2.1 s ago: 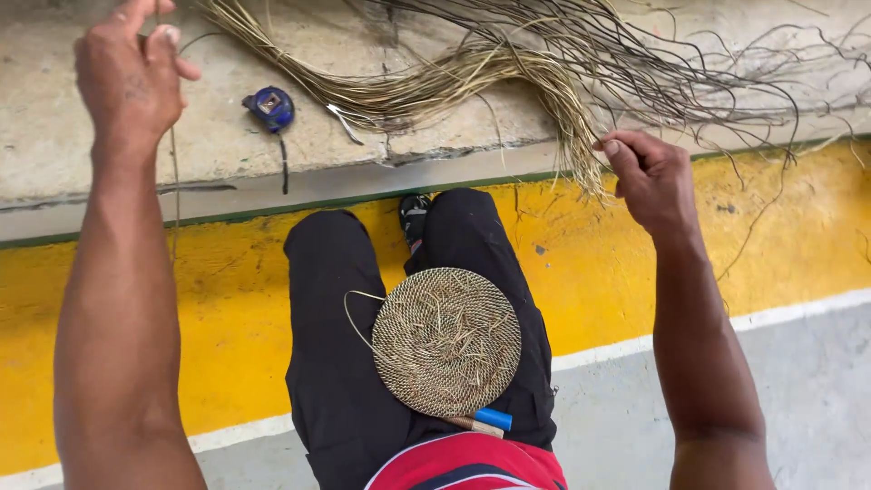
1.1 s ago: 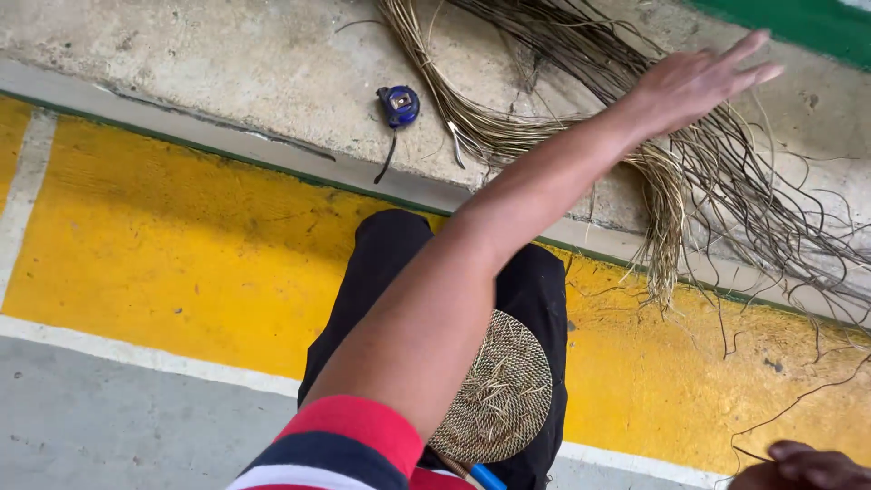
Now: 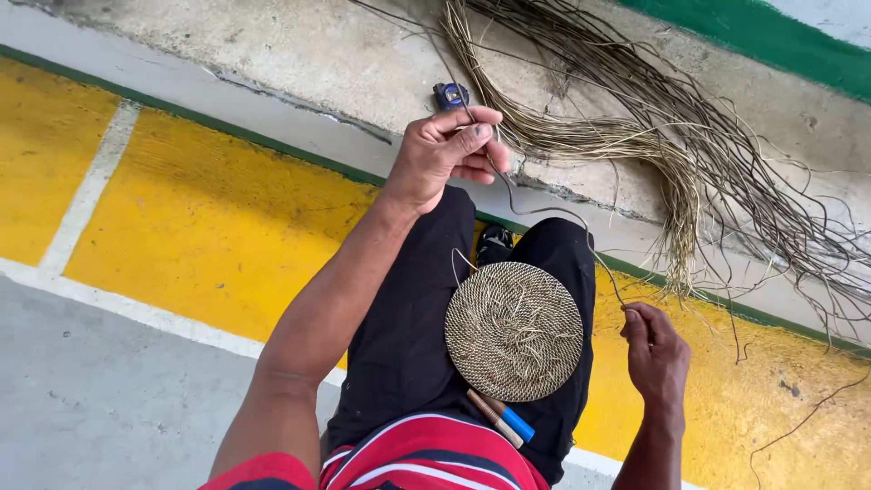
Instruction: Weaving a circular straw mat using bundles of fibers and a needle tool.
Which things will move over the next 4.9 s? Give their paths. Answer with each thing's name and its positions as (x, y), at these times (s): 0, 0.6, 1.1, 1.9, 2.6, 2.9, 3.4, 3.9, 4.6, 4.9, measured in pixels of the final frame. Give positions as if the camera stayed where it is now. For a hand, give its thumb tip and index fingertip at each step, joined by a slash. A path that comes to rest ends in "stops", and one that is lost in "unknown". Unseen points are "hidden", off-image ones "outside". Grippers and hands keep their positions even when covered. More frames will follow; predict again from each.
long dark fiber strand: (544, 210) (546, 238) (547, 263) (543, 265) (537, 268) (530, 269) (523, 294) (501, 302) (501, 309) (509, 280)
left hand: (484, 129)/(499, 117) (582, 168)/(607, 141) (519, 279)/(544, 259) (507, 281)/(534, 263) (500, 279)/(506, 270) (481, 280)/(487, 277) (472, 307)/(476, 312) (441, 305)/(447, 309) (423, 309)/(425, 320) (428, 279)/(434, 285)
right hand: (630, 314)/(631, 306) (653, 254)/(648, 233) (590, 247)/(580, 232) (599, 243)/(593, 232) (613, 248)/(612, 216) (601, 248)/(597, 221) (598, 269)/(596, 246) (581, 285)/(575, 263) (595, 286)/(586, 271) (638, 282)/(626, 256)

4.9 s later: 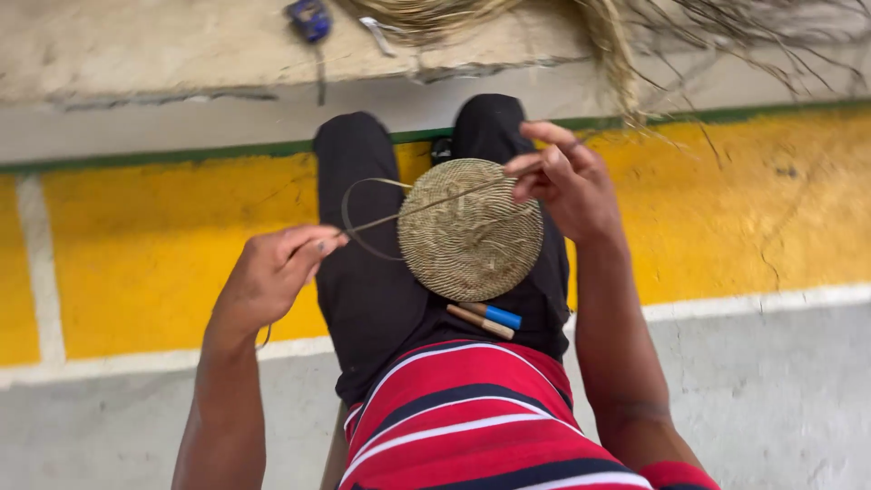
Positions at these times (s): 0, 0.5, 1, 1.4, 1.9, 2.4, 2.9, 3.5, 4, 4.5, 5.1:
long dark fiber strand: (415, 210) (449, 210) (454, 221) (464, 211) (471, 223) (466, 231) (481, 226) (472, 233) (483, 218) (476, 191) (477, 195)
left hand: (330, 245)/(344, 246) (423, 231)/(434, 241) (442, 242)/(446, 257) (448, 241)/(455, 253) (466, 241)/(472, 224) (448, 246)/(467, 249) (463, 254)/(481, 262) (462, 253)/(466, 237) (476, 261)/(490, 245) (478, 204)/(481, 205) (474, 200)/(474, 202)
right hand: (550, 153)/(530, 128) (510, 176)/(494, 158) (507, 171)/(489, 148) (523, 167)/(505, 155) (508, 182)/(495, 157) (511, 172)/(490, 160) (553, 133)/(531, 115) (516, 191)/(495, 183) (557, 136)/(521, 129) (489, 185)/(490, 168) (517, 168)/(511, 131)

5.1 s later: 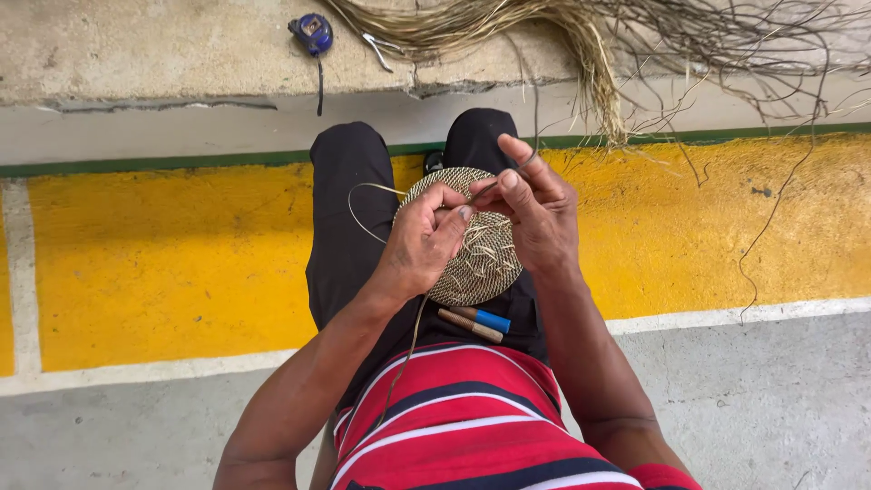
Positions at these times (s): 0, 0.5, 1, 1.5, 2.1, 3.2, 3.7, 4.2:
long dark fiber strand: (470, 203) (457, 214) (454, 224) (401, 226) (351, 271) (467, 262) (407, 232) (334, 196)
left hand: (467, 208)/(467, 211) (450, 223)/(449, 229) (445, 252)/(445, 261) (213, 276)/(214, 277) (137, 252)/(135, 243) (389, 310)/(391, 303) (217, 140)/(237, 159) unknown
right hand: (508, 177)/(502, 143) (493, 174)/(483, 152) (516, 169)/(507, 157) (620, 144)/(607, 136) (489, 189)/(478, 186) (671, 160)/(659, 148) (626, 119)/(605, 112) (430, 221)/(412, 222)

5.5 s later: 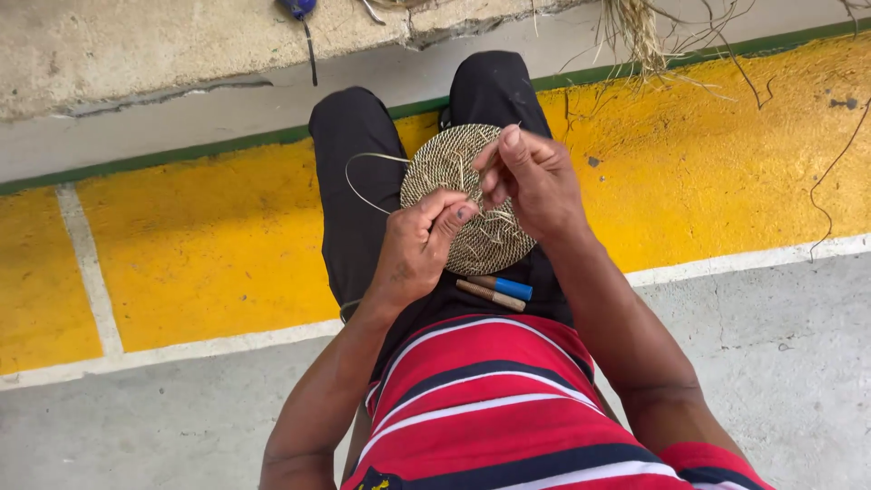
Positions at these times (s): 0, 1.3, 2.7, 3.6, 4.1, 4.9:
long dark fiber strand: (475, 199) (386, 183) (439, 171) (442, 185) (444, 186) (451, 195)
small knife with wooden handle: (490, 295) (489, 292) (494, 167) (465, 167) (467, 171) (479, 165)
left hand: (470, 204)/(473, 201) (385, 199)/(386, 179) (432, 179)/(443, 179) (437, 197)/(449, 193) (441, 200)/(452, 195) (444, 209)/(453, 203)
right hand: (512, 129)/(487, 168) (497, 292)/(506, 280) (505, 183)/(494, 174) (470, 177)/(482, 137) (477, 178)/(483, 141) (485, 178)/(489, 148)

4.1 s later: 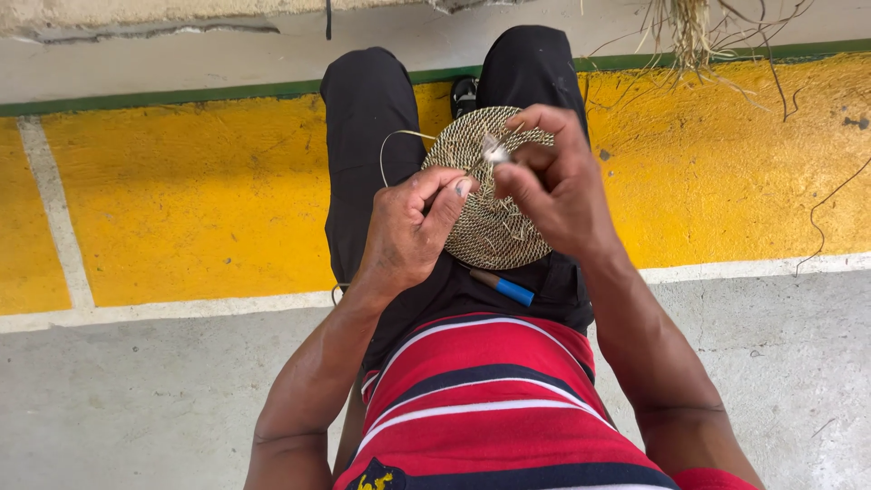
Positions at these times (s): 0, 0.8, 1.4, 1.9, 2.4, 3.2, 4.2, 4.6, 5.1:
round woven straw mat: (493, 191) (493, 191) (493, 191) (493, 191) (493, 191) (493, 191) (447, 183) (449, 198) (459, 199)
long dark fiber strand: (470, 170) (476, 182) (438, 187) (444, 190) (438, 191) (371, 188) (233, 171) (253, 175) (274, 208)
small knife with wooden handle: (502, 158) (519, 154) (671, 166) (471, 172) (460, 163) hidden outside hidden hidden
left hand: (465, 185)/(475, 180) (469, 197)/(476, 189) (432, 197)/(440, 190) (437, 201)/(454, 203) (431, 203)/(447, 202) (363, 207)/(376, 199) (388, 182)/(408, 159) (409, 200)/(429, 174) (441, 198)/(434, 174)
right hand: (505, 165)/(516, 123) (515, 165)/(523, 132) (728, 76)/(728, 53) (474, 187)/(481, 148) (470, 176)/(468, 150) outside (461, 180)/(457, 162) (470, 198)/(466, 179) (462, 189)/(462, 179)

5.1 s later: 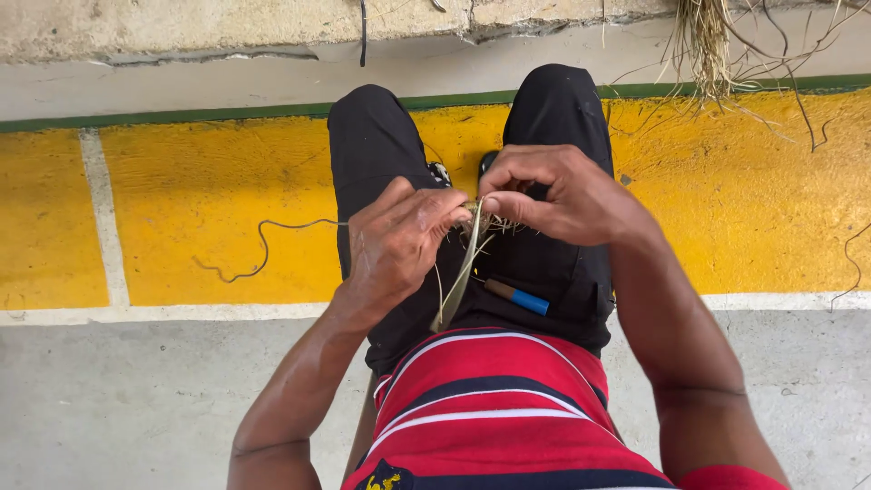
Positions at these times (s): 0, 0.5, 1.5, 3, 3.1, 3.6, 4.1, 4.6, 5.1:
long dark fiber strand: (313, 223) (329, 226) (325, 232) (291, 187) (290, 187) (291, 190) (293, 185) (299, 182) (301, 183)
left hand: (467, 216)/(461, 194) (485, 221)/(460, 207) (481, 205)/(470, 178) (444, 208)/(460, 192) (441, 207)/(457, 190) (440, 210)/(459, 191) (444, 211)/(464, 195) (453, 209)/(468, 193) (460, 209)/(472, 193)
right hand: (488, 208)/(488, 199) (500, 203)/(495, 201) (516, 197)/(514, 184) (499, 207)/(498, 194) (499, 205)/(499, 194) (498, 207)/(498, 196) (496, 208)/(496, 195) (494, 209)/(496, 196) (498, 209)/(500, 200)

